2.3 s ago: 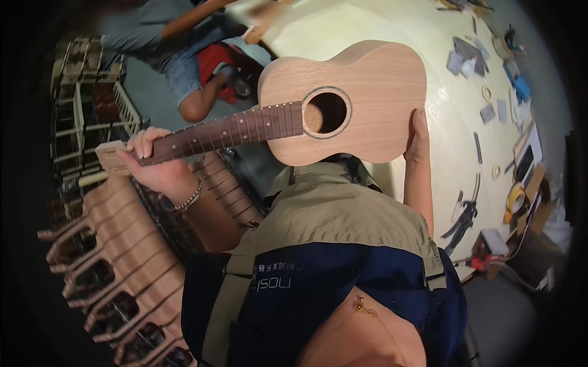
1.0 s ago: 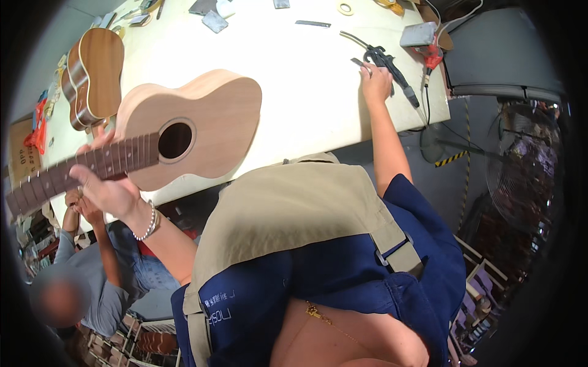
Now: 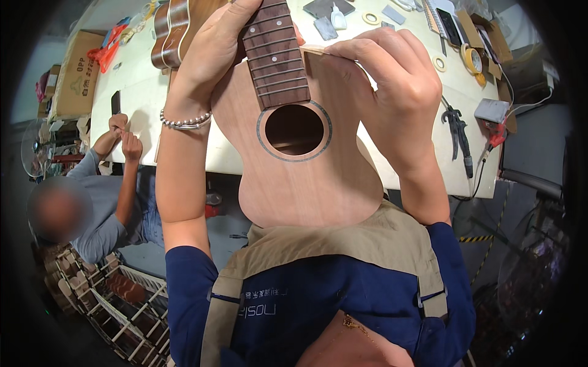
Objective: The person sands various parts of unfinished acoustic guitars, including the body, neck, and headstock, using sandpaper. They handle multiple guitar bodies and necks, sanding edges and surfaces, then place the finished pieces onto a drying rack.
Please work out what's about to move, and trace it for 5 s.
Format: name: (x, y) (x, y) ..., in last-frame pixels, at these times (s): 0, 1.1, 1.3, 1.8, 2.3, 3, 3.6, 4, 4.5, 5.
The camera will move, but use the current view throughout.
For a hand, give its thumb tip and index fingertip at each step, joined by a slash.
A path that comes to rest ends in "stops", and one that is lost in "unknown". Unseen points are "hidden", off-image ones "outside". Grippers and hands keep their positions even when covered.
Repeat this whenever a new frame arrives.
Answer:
unfinished pale wooden guitar: (296, 128) (301, 128) (300, 128) (300, 128) (300, 125) (299, 120) (299, 116) (299, 117) (298, 117) (285, 102)
small metal scraper blade: (317, 50) (324, 51) (325, 53) (326, 62) (328, 90) (330, 56) (321, 46) (322, 51) (324, 56) (424, 106)
left hand: outside/(285, 11) outside/(294, 12) outside/(297, 13) outside/(295, 14) outside/(292, 14) outside/(291, 15) outside/(292, 13) outside/(292, 14) outside/(290, 13) (197, 20)/(226, 25)
right hand: (342, 61)/(348, 57) (354, 61)/(350, 53) (359, 64)/(351, 56) (357, 73)/(349, 62) (358, 100)/(358, 96) (357, 67)/(357, 66) (345, 60)/(346, 52) (352, 70)/(344, 55) (345, 69)/(344, 61) (424, 108)/(425, 105)

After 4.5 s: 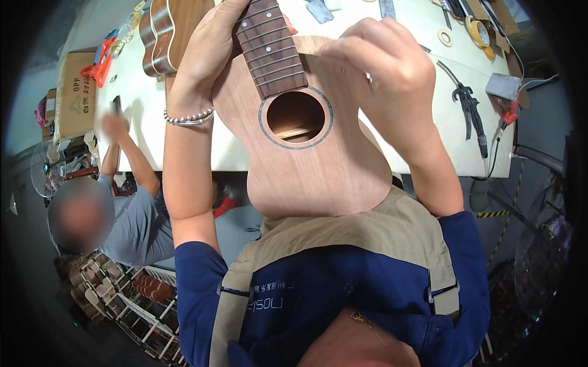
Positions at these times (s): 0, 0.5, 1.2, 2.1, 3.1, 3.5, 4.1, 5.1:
unfinished pale wooden guitar: (296, 117) (281, 101) (282, 119) (282, 103) (298, 103) (289, 88) (326, 93) (275, 19)
small metal scraper blade: (315, 50) (432, 86) hidden hidden (424, 106) stops
left hand: outside/(271, 5) (171, 33)/(206, 30) (152, 178)/(178, 138) (171, 123)/(186, 104) (206, 123)/(179, 83) (223, 133)/(176, 68) (294, 106)/(257, 56) (75, 97)/(135, 13)
right hand: (340, 61)/(337, 53) (432, 88)/(432, 84) (434, 111)/(400, 83) (431, 86)/(390, 64) (398, 121)/(388, 99) (361, 124)/(365, 103) (349, 139)/(349, 113) (373, 11)/(392, 13)

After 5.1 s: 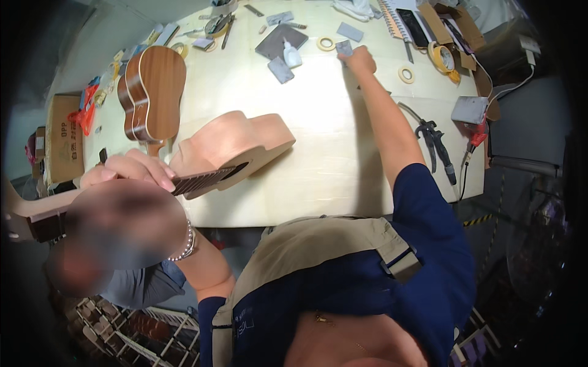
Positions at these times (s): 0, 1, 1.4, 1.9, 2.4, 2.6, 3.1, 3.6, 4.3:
unfinished pale wooden guitar: (221, 156) (220, 223) (228, 215) (228, 222) (214, 219) (213, 217) (204, 216) (205, 207) (217, 229)
gray sandpaper block: (345, 49) (234, 165) (279, 190) (259, 189) (251, 174) (249, 165) (247, 158) (311, 133) (368, 127)
left hand: (98, 239)/(115, 166) (124, 238)/(155, 151) (122, 247)/(156, 165) (133, 273)/(155, 184) (129, 256)/(157, 174) (132, 251)/(159, 163) (127, 245)/(154, 164) (122, 225)/(116, 176) (174, 276)/(165, 266)
right hand: (337, 56)/(357, 55) (242, 152)/(246, 144) (275, 167)/(282, 158) (259, 180)/(249, 162) (267, 184)/(255, 171) (267, 183)/(256, 172) (266, 184)/(250, 169) (318, 167)/(299, 154) (309, 147)/(289, 148)

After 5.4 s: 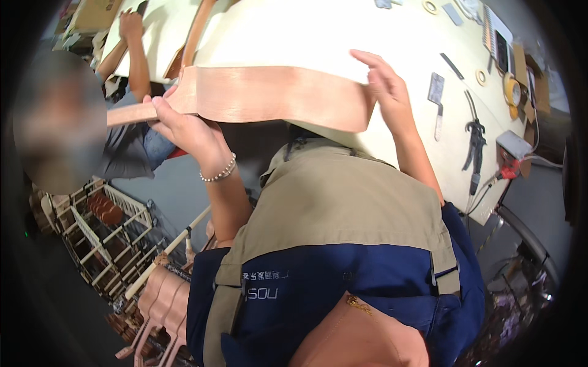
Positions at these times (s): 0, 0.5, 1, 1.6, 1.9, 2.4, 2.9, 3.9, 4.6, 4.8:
unfinished pale wooden guitar: (253, 95) (299, 74) (344, 75) (347, 88) (348, 87) (347, 85) (349, 83) (345, 85) stops
small metal scraper blade: (438, 122) (438, 122) (436, 114) (388, 104) (393, 100) (390, 102) (388, 105) (398, 109) (384, 104) (388, 91)
left hand: (156, 102)/(151, 99) (213, 0)/outside outside outside outside outside outside outside outside outside
right hand: (362, 73)/(352, 57) (399, 78)/(397, 72) (432, 114)/(435, 108) (408, 107)/(408, 103) (411, 109)/(410, 106) (411, 108)/(411, 107) (410, 111)/(410, 110) (403, 108)/(404, 99) (403, 110)/(396, 97) (406, 103)/(399, 91)

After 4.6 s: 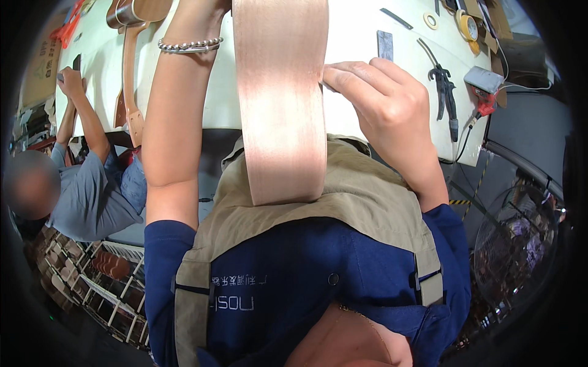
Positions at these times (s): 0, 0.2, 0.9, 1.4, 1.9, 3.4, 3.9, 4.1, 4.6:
unfinished pale wooden guitar: (280, 81) (279, 82) (280, 80) (279, 69) (276, 47) (283, 33) (238, 33) (222, 72) (199, 131)
small metal scraper blade: (326, 84) (326, 69) (328, 82) (395, 90) (418, 83) stops
gray sandpaper block: (385, 45) (385, 45) (385, 45) (385, 45) (377, 41) (330, 23) (366, 27) outside outside
left hand: outside outside outside outside outside outside outside (97, 78)/(115, 67) (132, 193)/(137, 173)
right hand: (348, 85)/(335, 75) (349, 76)/(336, 66) (345, 84)/(334, 74) (372, 68)/(363, 59) (370, 45)/(389, 40) (325, 56)/(307, 35) (374, 44)/(373, 29) (365, 63)/(333, 58) (300, 76)/(278, 68)

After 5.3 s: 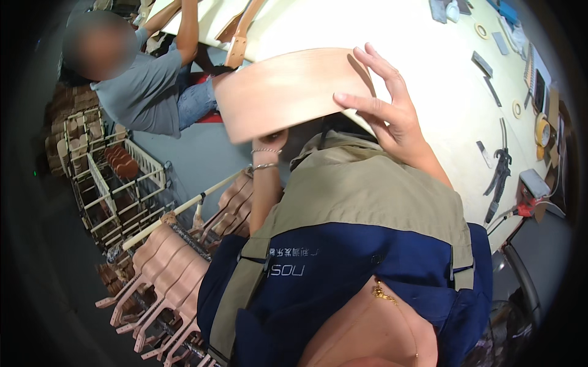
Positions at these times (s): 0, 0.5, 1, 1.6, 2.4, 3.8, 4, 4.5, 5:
unfinished pale wooden guitar: (285, 92) (311, 93) (316, 78) (341, 63) (379, 37) (395, 44) (388, 52) (373, 52) (359, 55)
left hand: (259, 111)/(274, 100) (210, 81)/(215, 78) (221, 52)/(210, 50) (228, 38)/(238, 5) outside outside outside (237, 20)/(260, 10) (234, 24)/(257, 14)
right hand: (356, 117)/(348, 87) (385, 106)/(395, 58) (400, 103)/(419, 58) (405, 100)/(417, 57) (404, 94)/(433, 50) (468, 125)/(452, 99) (481, 130)/(464, 96) (488, 125)/(467, 84) unknown

